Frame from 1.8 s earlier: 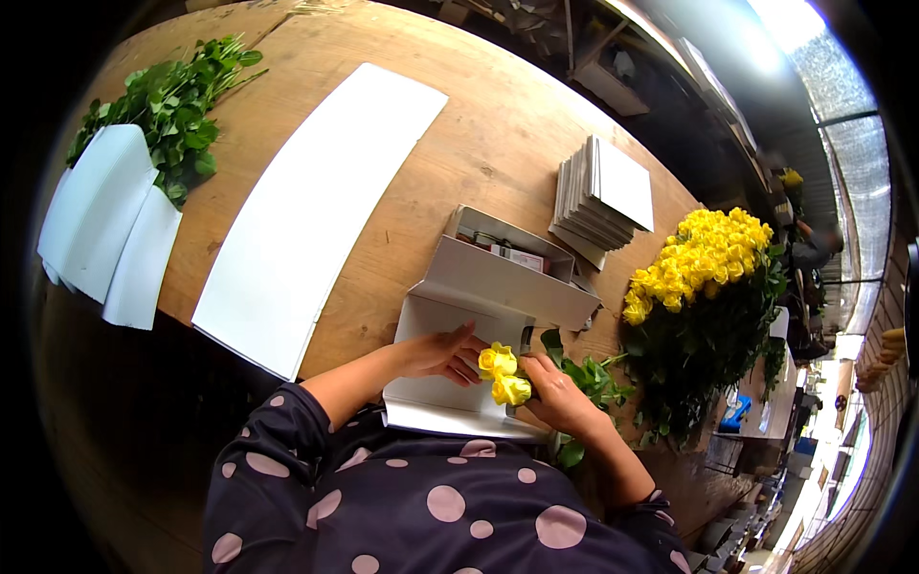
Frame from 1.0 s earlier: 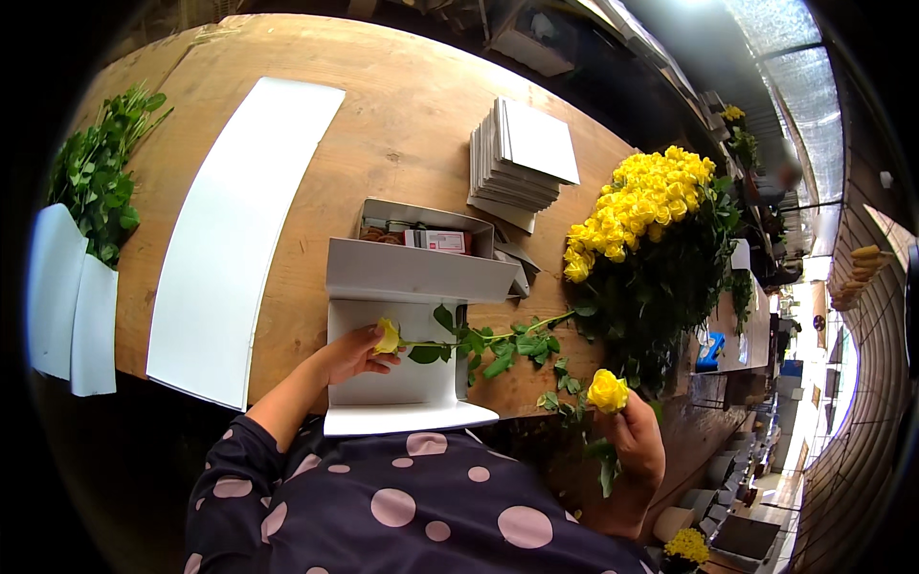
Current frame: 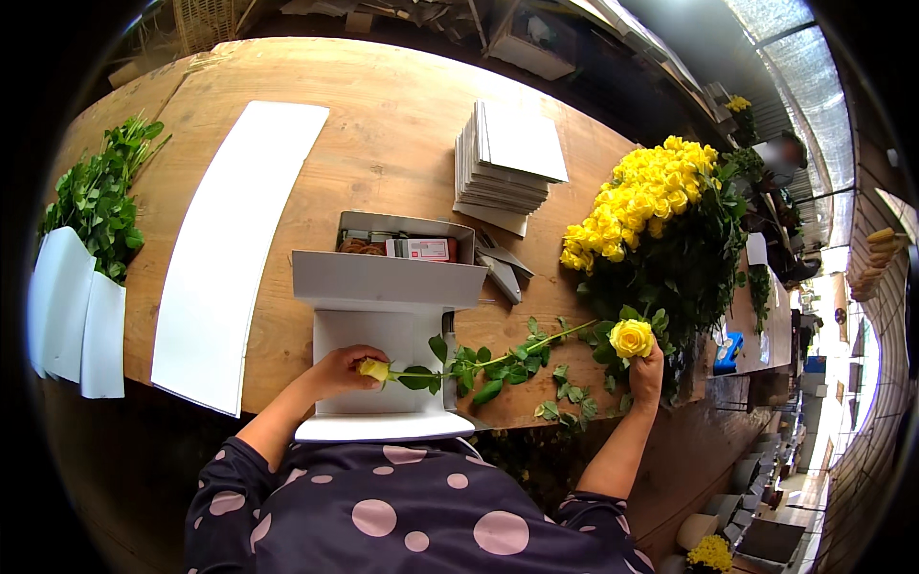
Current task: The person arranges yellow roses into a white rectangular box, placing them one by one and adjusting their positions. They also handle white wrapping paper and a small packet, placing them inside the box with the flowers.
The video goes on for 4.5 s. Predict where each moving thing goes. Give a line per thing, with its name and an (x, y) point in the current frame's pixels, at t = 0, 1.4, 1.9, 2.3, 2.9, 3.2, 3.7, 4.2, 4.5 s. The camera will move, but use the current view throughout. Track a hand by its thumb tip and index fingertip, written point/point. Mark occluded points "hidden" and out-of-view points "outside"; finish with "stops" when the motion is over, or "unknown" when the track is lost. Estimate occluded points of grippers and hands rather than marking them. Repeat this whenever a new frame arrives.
yellow rose: (375, 370) (368, 366) (373, 367) (374, 368) (376, 374) (382, 375) (377, 381) (360, 404) (355, 401)
yellow rose: hidden hidden (654, 327) (676, 381) (392, 359) (409, 344) (373, 356) (356, 382) (352, 380)
left hand: (377, 388)/(385, 364) (372, 381)/(376, 361) (377, 381)/(381, 361) (378, 383)/(384, 362) (378, 388)/(381, 364) (379, 389)/(381, 367) (374, 390)/(367, 362) (310, 376)/(312, 368) (334, 366)/(334, 351)
right hand: (628, 339)/(626, 330) (614, 276)/(633, 257) (654, 307)/(660, 297) (681, 345)/(688, 341) (416, 371)/(426, 355) (430, 360)/(445, 355) (399, 386)/(400, 359) (386, 409)/(385, 383) (378, 407)/(380, 381)

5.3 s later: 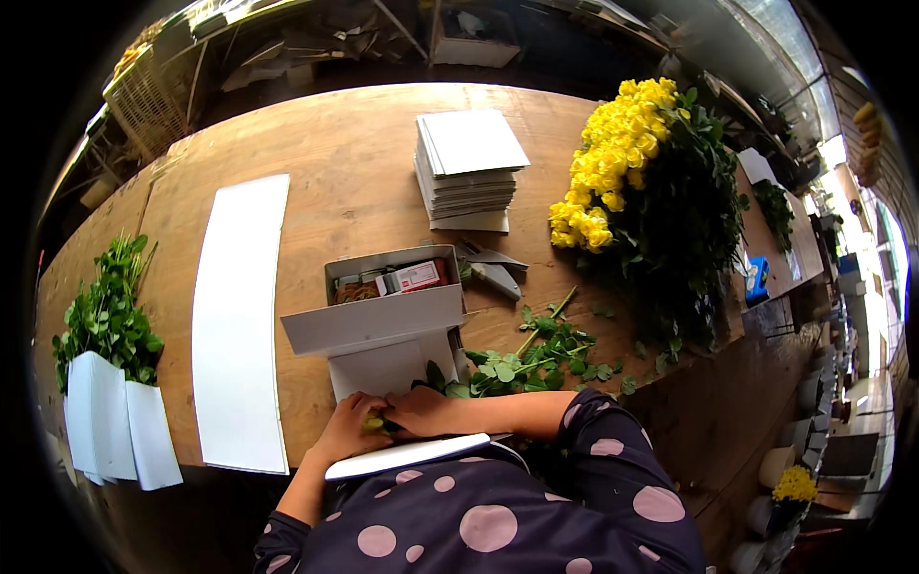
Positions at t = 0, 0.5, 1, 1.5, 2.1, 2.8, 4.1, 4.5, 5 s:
pair of yellow roses: hidden hidden hidden (631, 292) (670, 293) (659, 283) (760, 328) (441, 366) (386, 376)
left hand: (388, 443)/(383, 406) (388, 441)/(390, 416) (387, 437)/(388, 412) (387, 443)/(389, 418) (391, 440)/(393, 414) (391, 440)/(392, 414) (393, 436)/(393, 407) (395, 432)/(392, 407) (395, 433)/(402, 411)
right hand: (398, 434)/(387, 413) (607, 295)/(614, 281) (617, 280)/(617, 270) (628, 319)/(634, 308) (658, 287)/(667, 269) (660, 280)/(665, 259) (749, 305)/(769, 287) (488, 366)/(452, 337) (413, 393)/(402, 359)

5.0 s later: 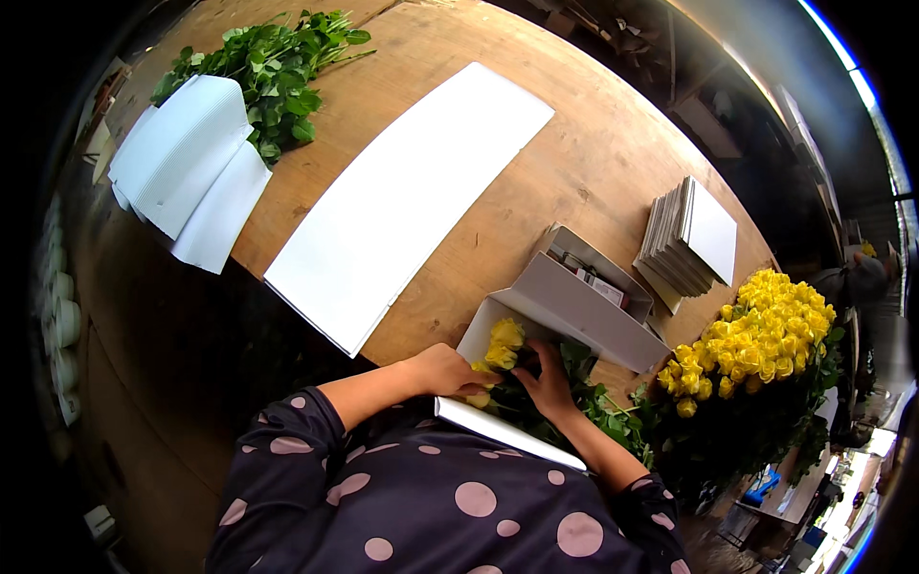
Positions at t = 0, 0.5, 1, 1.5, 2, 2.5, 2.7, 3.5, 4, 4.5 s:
yellow rose: hidden hidden hidden (721, 388) (730, 461) (750, 493) (789, 504) (523, 318) (517, 317) (510, 315)
left hand: (480, 396)/(497, 382) (477, 389)/(498, 379) (486, 368)/(504, 362) (484, 365)/(497, 361) (484, 363)/(496, 357) (490, 365)/(499, 359) (488, 367)/(497, 358) (498, 376)/(506, 365) (497, 372)/(504, 361) (464, 311)/(469, 306)
right hand: (513, 374)/(529, 343) (505, 373)/(524, 349) (503, 371)/(516, 350) (707, 406)/(713, 397) (730, 458)/(736, 454) (745, 493)/(757, 495) (779, 502)/(788, 498) (540, 335)/(542, 324) (531, 346)/(537, 321) (516, 352)/(533, 319)

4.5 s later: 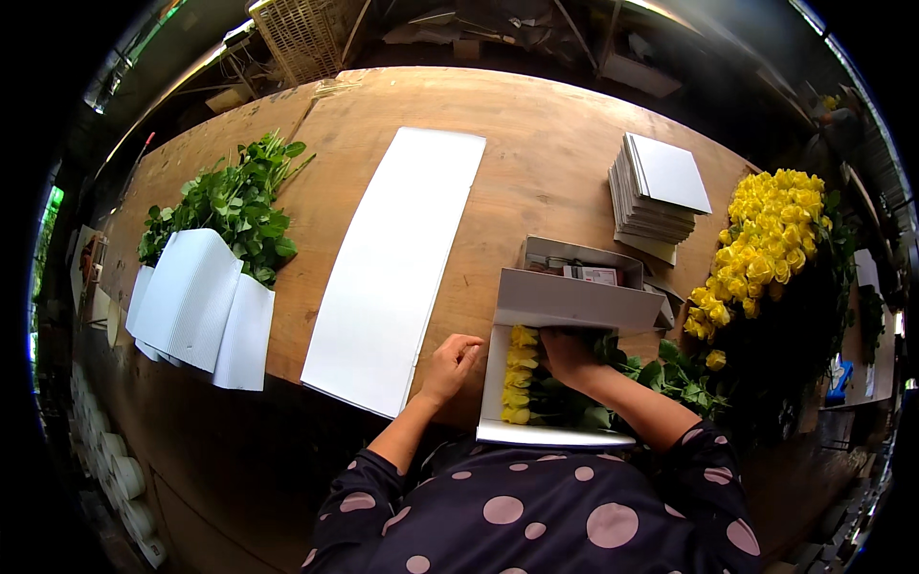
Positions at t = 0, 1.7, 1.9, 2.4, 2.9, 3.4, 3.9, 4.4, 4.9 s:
white wrapping paper sheet: (392, 265) (389, 266) (388, 267) (416, 205) (600, 192) (600, 249) (583, 287) stops
left hand: (477, 349)/(480, 343) (385, 424)/(386, 405) (381, 409)/(377, 401) (493, 347)/(508, 328) (463, 214)/(484, 185) (563, 233)/(541, 201) (555, 407)/(575, 363) stops
right hand: (541, 366)/(544, 330) (521, 378)/(515, 362) (509, 384)/(500, 368) (465, 226)/(455, 253) (630, 383)/(627, 381) (601, 410)/(621, 424) (603, 408)/(629, 417) (597, 409)/(624, 416) (534, 338)/(518, 314)

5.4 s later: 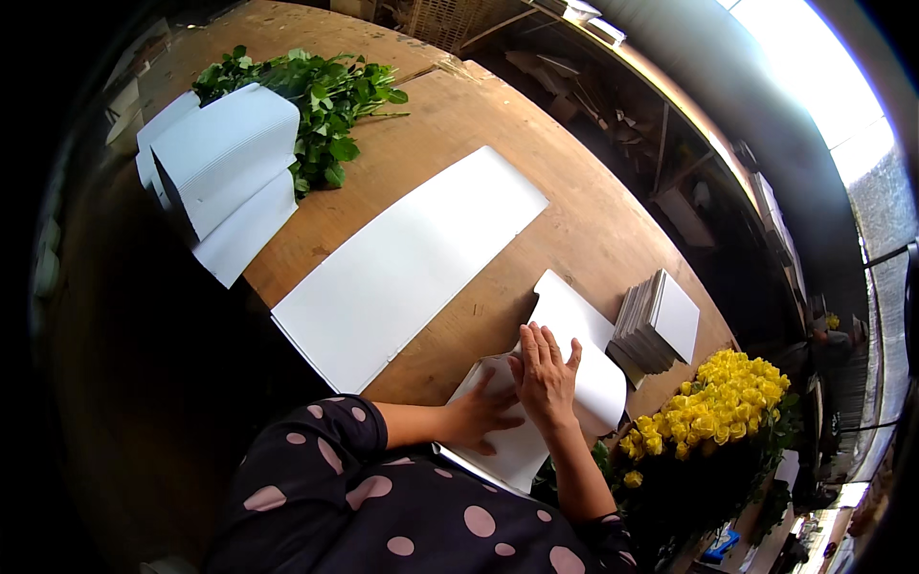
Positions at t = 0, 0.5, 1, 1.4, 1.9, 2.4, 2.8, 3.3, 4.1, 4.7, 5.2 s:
pair of yellow roses: hidden hidden (653, 453) (670, 483) (690, 551) (719, 562) outside (519, 425) (497, 417) (499, 411) (485, 435)
left hand: (490, 453)/(520, 423) (481, 449)/(509, 418) stops
right hand: (513, 359)/(525, 330) (642, 401)/(643, 397) (644, 463)/(659, 457) (669, 483)/(679, 479) (689, 544)/(696, 540) (713, 559)/(720, 554) outside (538, 449)/(544, 438) (505, 443)/(512, 432) (502, 437)/(518, 419) (497, 457)/(508, 445)

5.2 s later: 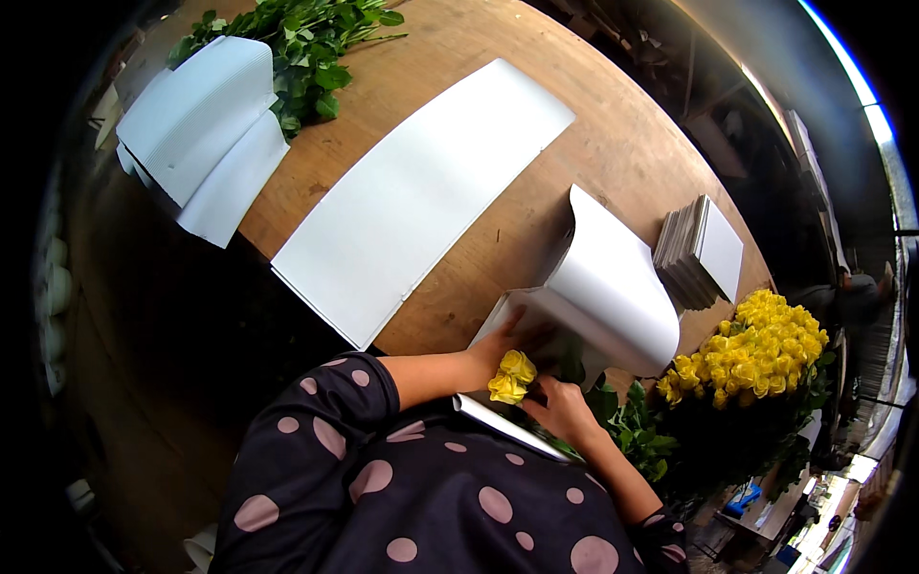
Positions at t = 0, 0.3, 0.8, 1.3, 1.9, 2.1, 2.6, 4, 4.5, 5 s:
pair of yellow roses: (513, 377) (494, 383) (487, 393) (485, 386) (484, 389) (487, 389) (492, 385) (489, 374) stops
yellow rose: hidden hidden hidden (690, 383) (715, 444) (736, 456) (538, 360) (505, 343) stops
left hand: (525, 376)/(550, 354) (510, 346)/(539, 351) (503, 392)/(513, 373) (491, 391)/(501, 370) (495, 392)/(500, 371) (498, 393)/(503, 372) (497, 393)/(510, 373) (486, 400)/(499, 377) stops
right hand: (526, 403)/(538, 389) (507, 408)/(519, 392) (500, 403)/(508, 384) (678, 393)/(677, 392) (714, 446)/(722, 438) (733, 468)/(739, 462) (563, 384)/(565, 376) (692, 405)/(698, 402) (680, 422)/(697, 408) (692, 408)/(705, 396)

